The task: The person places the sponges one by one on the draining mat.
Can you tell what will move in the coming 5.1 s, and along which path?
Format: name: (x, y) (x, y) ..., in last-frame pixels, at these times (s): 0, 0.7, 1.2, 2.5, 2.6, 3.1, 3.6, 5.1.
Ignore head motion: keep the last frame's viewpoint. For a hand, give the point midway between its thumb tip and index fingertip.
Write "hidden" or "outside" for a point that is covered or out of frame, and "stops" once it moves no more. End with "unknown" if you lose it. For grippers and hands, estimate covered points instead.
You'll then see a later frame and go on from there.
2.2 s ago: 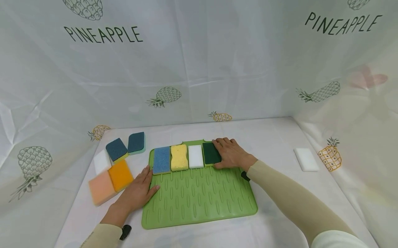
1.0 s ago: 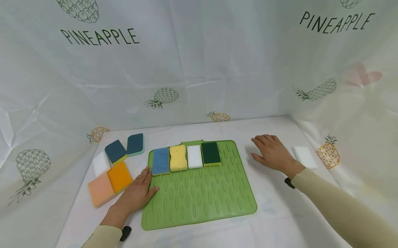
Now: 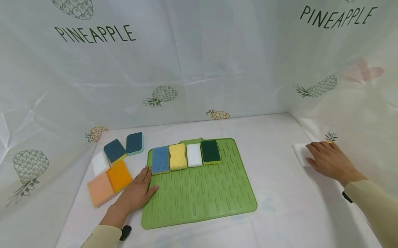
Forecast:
white sponge: (303, 154) (308, 155) (309, 154) (266, 143) (262, 143) (240, 145) (228, 149) (226, 150)
right hand: (314, 155) (314, 154) (314, 156) (271, 144) (267, 144) (242, 146) (229, 149) (230, 150)

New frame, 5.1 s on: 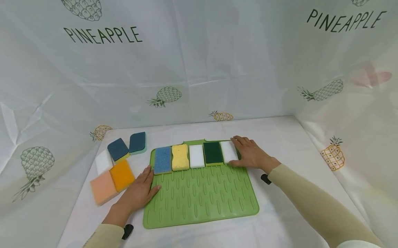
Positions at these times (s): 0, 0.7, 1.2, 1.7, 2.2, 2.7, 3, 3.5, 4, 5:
orange sponge: (122, 175) (122, 175) (122, 175) (122, 175) (122, 175) (122, 175) (123, 175) (123, 175) (123, 175) (141, 181)
right hand: (232, 152) (248, 164) (246, 169) unknown

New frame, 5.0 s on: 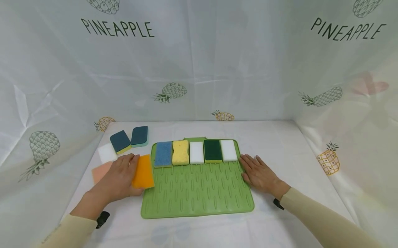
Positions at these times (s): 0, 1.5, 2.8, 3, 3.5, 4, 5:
orange sponge: (143, 172) (161, 188) stops
pink sponge: (101, 172) (101, 172) (101, 172) (101, 172) (109, 175) (109, 176) (119, 168)
left hand: (138, 174) (158, 191) (114, 173) (103, 175) (100, 177) (100, 181) (111, 172)

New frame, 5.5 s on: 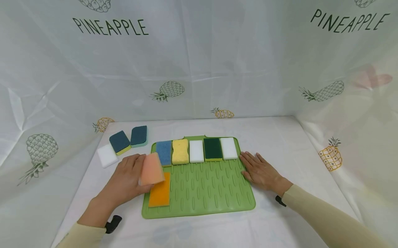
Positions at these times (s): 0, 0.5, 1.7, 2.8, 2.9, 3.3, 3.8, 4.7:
pink sponge: (151, 169) (177, 181) (182, 187) stops
left hand: (147, 173) (176, 183) (181, 190) (162, 164) (158, 160) (144, 144) (135, 135) (134, 135)

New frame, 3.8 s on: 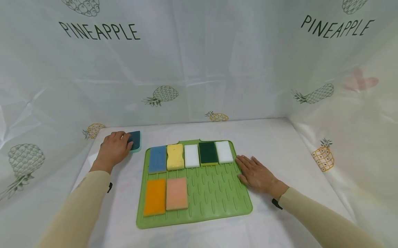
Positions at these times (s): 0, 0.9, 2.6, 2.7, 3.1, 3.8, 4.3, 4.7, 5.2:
dark blue and mint sponge: (134, 141) (133, 142) (135, 141) (136, 141) (140, 142) (172, 156) (196, 176) (202, 186) (200, 190)
left hand: (127, 140) (127, 141) (129, 143) (130, 143) (135, 144) (170, 158) (196, 178) (203, 188) (201, 192)

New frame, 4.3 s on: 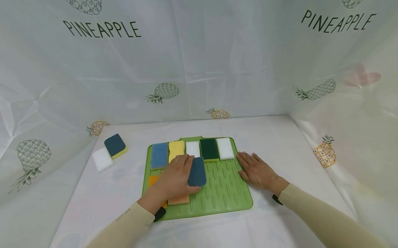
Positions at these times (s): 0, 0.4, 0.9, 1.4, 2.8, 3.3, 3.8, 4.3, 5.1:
dark blue and mint sponge: (197, 172) (203, 182) (201, 185) hidden (201, 185) stops
left hand: (197, 174) (204, 184) (202, 188) unknown

